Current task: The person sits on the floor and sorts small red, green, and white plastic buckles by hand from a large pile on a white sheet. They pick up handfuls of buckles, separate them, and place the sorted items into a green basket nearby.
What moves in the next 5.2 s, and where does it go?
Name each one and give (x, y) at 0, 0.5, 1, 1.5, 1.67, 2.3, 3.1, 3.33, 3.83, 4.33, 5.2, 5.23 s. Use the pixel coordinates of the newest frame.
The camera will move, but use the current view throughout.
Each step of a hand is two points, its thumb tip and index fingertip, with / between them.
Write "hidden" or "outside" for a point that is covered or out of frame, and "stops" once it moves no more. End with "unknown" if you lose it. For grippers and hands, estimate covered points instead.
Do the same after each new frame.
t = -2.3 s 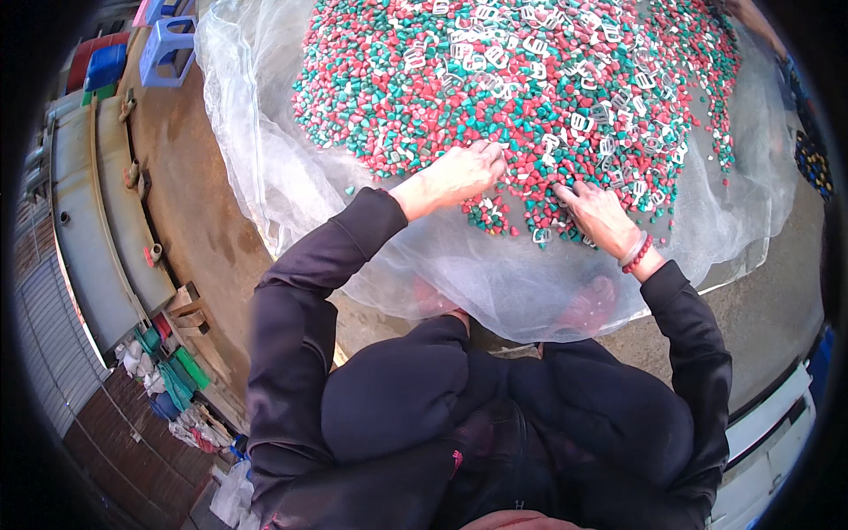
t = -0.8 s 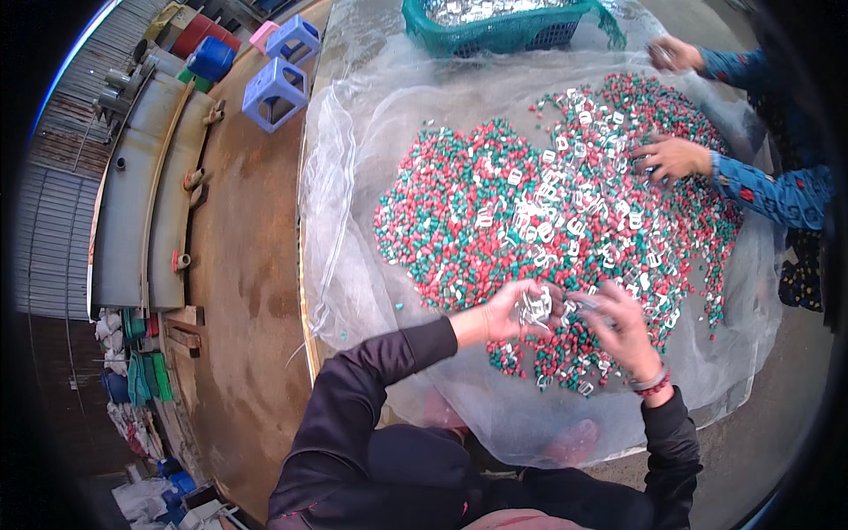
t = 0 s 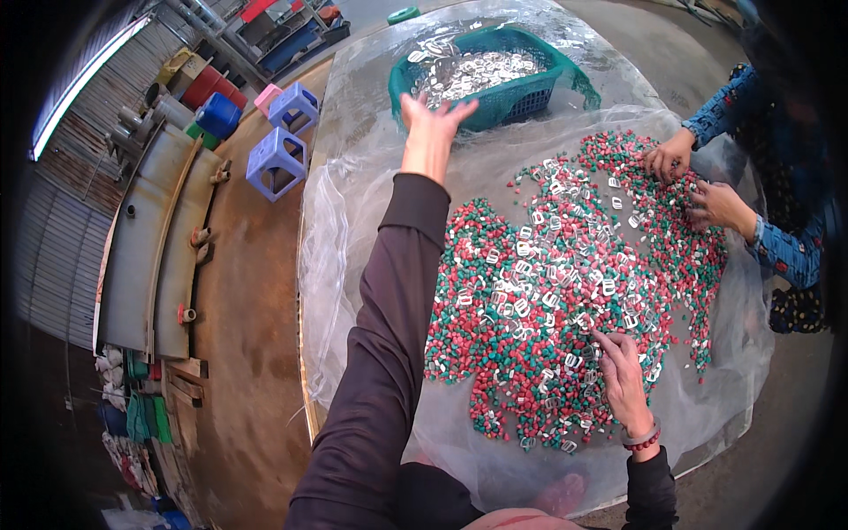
handful of silver buckles: hidden hidden hidden hidden hidden (524, 337) (518, 329) (522, 348) (507, 355) (511, 350) (532, 367) (538, 368)
handful of silver buckles: hidden hidden hidden hidden hidden (571, 360) (579, 376) (581, 381) (585, 392) (564, 354) (575, 384) (583, 379)
left hand: (406, 96)/(431, 92) (513, 327)/(540, 291) (525, 344)/(541, 337) (536, 323)/(543, 304) (518, 312)/(534, 311) (519, 358)/(513, 342) (526, 353)/(515, 341) (525, 356)/(514, 357) (531, 347)/(520, 361) (519, 338)/(524, 356) (543, 373)/(547, 368) (546, 380)/(551, 368)
right hand: (604, 360)/(598, 332) (585, 343)/(583, 281) (574, 362)/(569, 340) (572, 360)/(579, 310) (584, 355)/(591, 316) (576, 364)/(573, 341) (591, 366)/(577, 349) (582, 372)/(579, 360) (585, 368)/(567, 377) (562, 356)/(569, 349) (569, 388)/(575, 384) (574, 383)/(581, 382)

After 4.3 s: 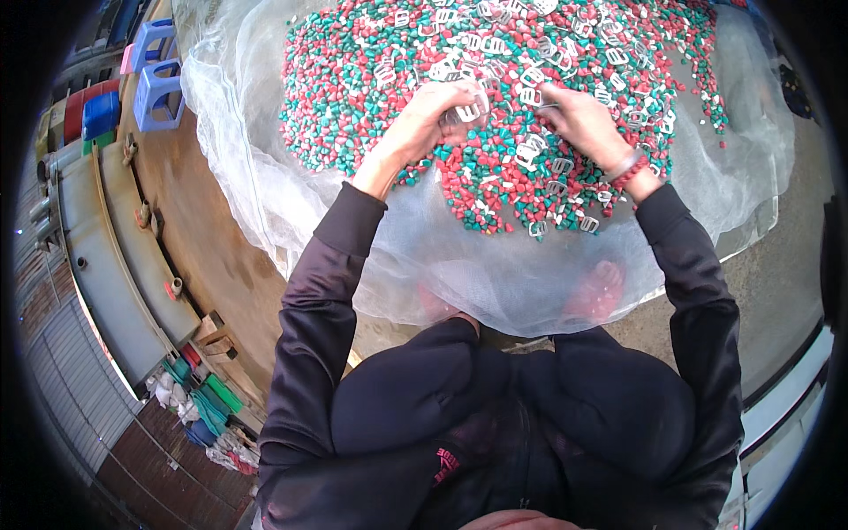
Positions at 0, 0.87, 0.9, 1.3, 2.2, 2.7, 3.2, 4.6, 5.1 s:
handful of silver buckles: (465, 109) (505, 127) (516, 127) (489, 112) (448, 112) (418, 95) (376, 72) hidden (519, 175)
handful of silver buckles: (545, 106) (573, 141) (581, 132) (593, 176) (608, 152) (618, 135) hidden (584, 112) (620, 213)
left hand: (469, 88)/(488, 113) (523, 130)/(527, 125) (532, 140)/(533, 125) (501, 115)/(492, 118) (463, 89)/(479, 86) (520, 126)/(513, 102) (405, 62)/(411, 72) (430, 75)/(416, 73) (531, 204)/(539, 197)
right hand: (542, 109)/(548, 98) (566, 148)/(573, 141) (571, 139)/(580, 137) (574, 189)/(569, 177) (570, 143)/(565, 107) (614, 117)/(608, 120) (541, 145)/(545, 132) (579, 93)/(577, 109) (609, 228)/(607, 211)

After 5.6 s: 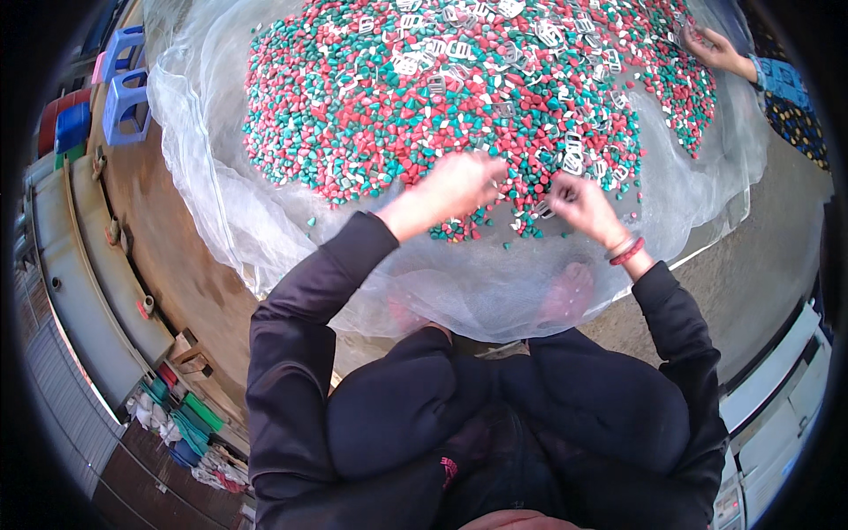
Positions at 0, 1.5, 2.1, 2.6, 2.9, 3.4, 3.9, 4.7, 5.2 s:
handful of silver buckles: hidden hidden (478, 137) (438, 117) (415, 108) hidden hidden (443, 109) (487, 90)
handful of silver buckles: (566, 195) (650, 167) (570, 185) (602, 171) (563, 164) (619, 157) (585, 132) (548, 183) (572, 164)
left hand: (493, 189)/(493, 177) (532, 221)/(533, 211) (498, 92)/(516, 117) (528, 148)/(526, 140) (427, 71)/(433, 95) (537, 170)/(536, 161) (486, 136)/(495, 121) (459, 76)/(462, 102) (514, 60)/(524, 65)
right hand: (552, 199)/(557, 196) (650, 128)/(650, 151) (566, 160)/(566, 177) (586, 177)/(581, 152) (559, 167)/(562, 164) (602, 126)/(587, 115) (567, 122)/(571, 115) (542, 187)/(548, 175) (553, 151)/(541, 133)

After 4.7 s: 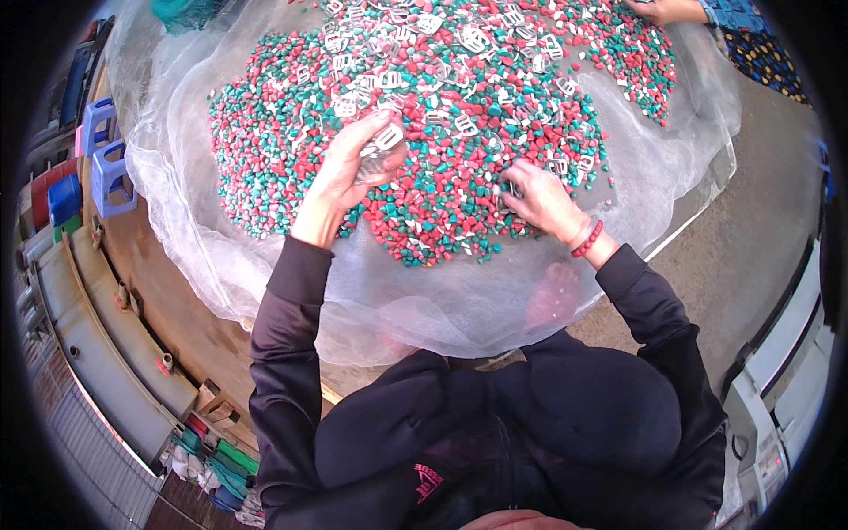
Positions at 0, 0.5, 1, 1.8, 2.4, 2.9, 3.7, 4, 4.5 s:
handful of silver buckles: (378, 148) (415, 118) (444, 113) (530, 191) (449, 152) (334, 140) (354, 146) (425, 164) (426, 168)
handful of silver buckles: (510, 189) (529, 166) (549, 140) (654, 166) (635, 173) (617, 187) (525, 129) (435, 141) hidden
left hand: (385, 112)/(395, 136) (433, 81)/(446, 82) (459, 114)/(459, 115) (540, 216)/(544, 204) (470, 153)/(467, 156) (345, 93)/(357, 85) (342, 98)/(365, 110) (405, 114)/(446, 112) (417, 124)/(443, 117)
right hand: (504, 195)/(509, 181) (510, 156)/(493, 141) (531, 148)/(553, 154) (681, 152)/(662, 172) (658, 150)/(640, 173) (600, 169)/(595, 170) (524, 144)/(536, 149) (450, 169)/(449, 150) (432, 180)/(381, 130)

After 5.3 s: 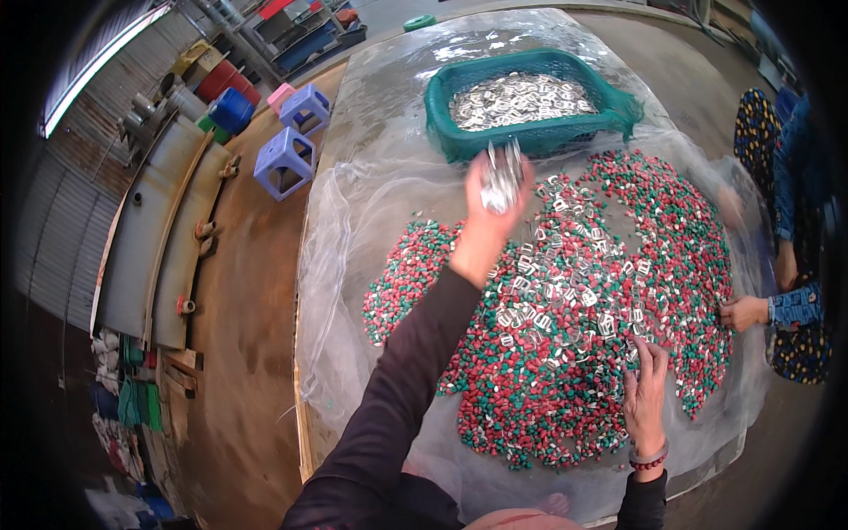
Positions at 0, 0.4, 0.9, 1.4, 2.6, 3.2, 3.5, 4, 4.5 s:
handful of silver buckles: hidden hidden hidden hidden (506, 397) (496, 357) (492, 350) (484, 337) (500, 348)
handful of silver buckles: hidden hidden hidden hidden (611, 392) (589, 407) (588, 401) (585, 393) (606, 402)
left hand: (473, 160)/(498, 156) (455, 130)/(476, 132) (513, 363)/(536, 345) (505, 366)/(477, 365) (508, 411)/(511, 400) (510, 340)/(514, 349) (507, 319)/(506, 305) (494, 310)/(498, 337) (527, 350)/(519, 338)
right hand: (628, 374)/(639, 338) (647, 388)/(662, 358) (567, 385)/(562, 350) (572, 393)/(591, 347) (598, 399)/(610, 383) (595, 395)/(579, 394) (646, 382)/(629, 419) (588, 390)/(594, 381) (621, 379)/(610, 388)

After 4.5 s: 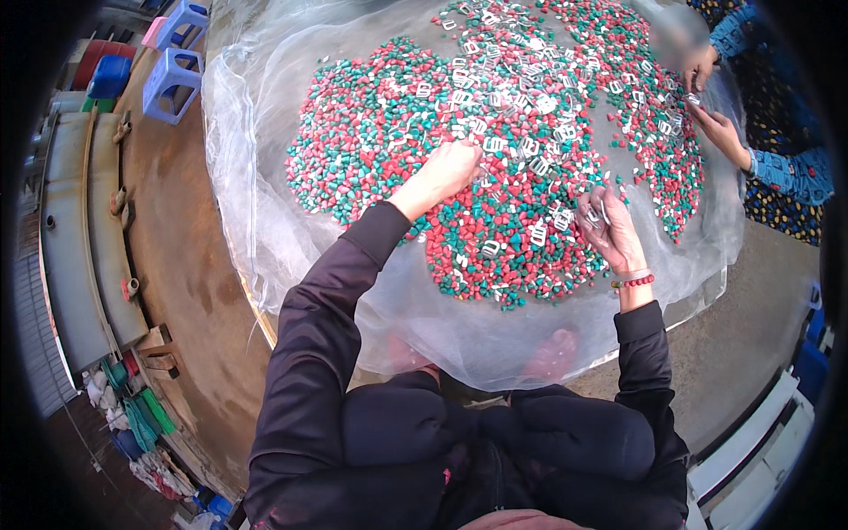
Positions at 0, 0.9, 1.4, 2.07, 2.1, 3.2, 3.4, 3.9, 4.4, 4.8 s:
handful of silver buckles: (459, 160) (496, 178) (506, 187) (508, 200) (503, 195) (538, 196) (522, 190) (479, 176) (471, 168) (477, 160)
handful of silver buckles: (595, 216) (583, 234) (552, 214) (560, 222) (562, 221) (624, 239) (603, 234) (567, 228) (559, 234) (584, 209)
left hand: (485, 171)/(473, 159) (512, 176)/(515, 171) (523, 193)/(516, 182) (520, 209)/(526, 194) (518, 206)/(523, 190) (546, 210)/(546, 201) (542, 211)/(541, 196) (491, 188)/(501, 181) (481, 145)/(485, 157) (483, 168)/(485, 155)
right hand: (606, 188)/(595, 200) (601, 209)/(568, 212) (548, 190)/(534, 190) (552, 212)/(550, 213) (566, 205)/(563, 204) (633, 226)/(616, 223) (588, 223)/(585, 218) (562, 234)/(566, 219) (562, 224)/(562, 231) (575, 197)/(570, 190)

